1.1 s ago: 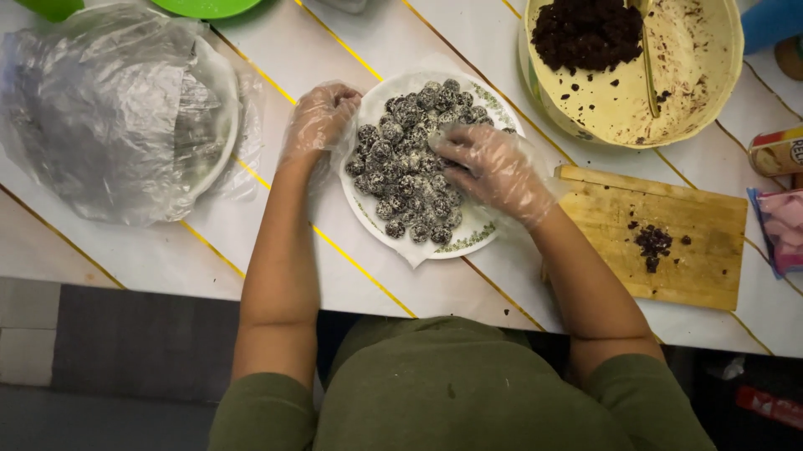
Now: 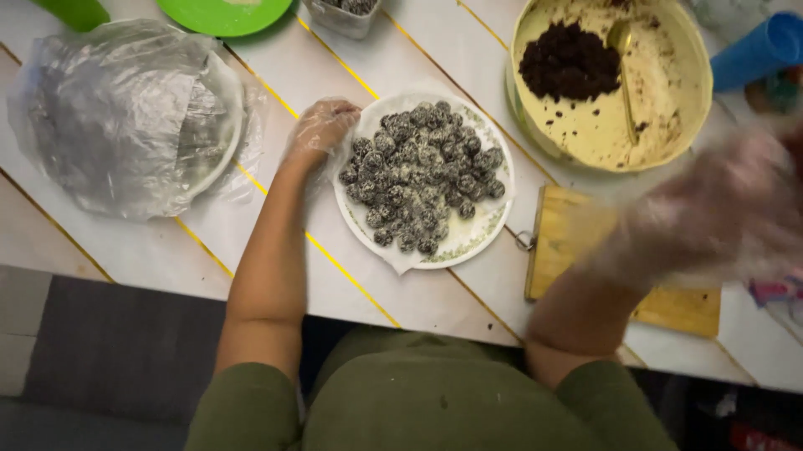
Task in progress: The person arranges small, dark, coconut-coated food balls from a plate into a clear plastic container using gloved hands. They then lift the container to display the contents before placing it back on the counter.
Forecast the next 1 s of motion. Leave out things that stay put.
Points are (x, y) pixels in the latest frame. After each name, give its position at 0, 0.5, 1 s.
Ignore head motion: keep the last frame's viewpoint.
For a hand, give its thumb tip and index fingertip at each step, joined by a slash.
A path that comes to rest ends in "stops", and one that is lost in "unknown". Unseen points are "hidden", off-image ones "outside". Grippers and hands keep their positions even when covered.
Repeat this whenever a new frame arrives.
right hand: (725, 175)/(749, 192) (760, 223)/outside (541, 268)/(561, 289)

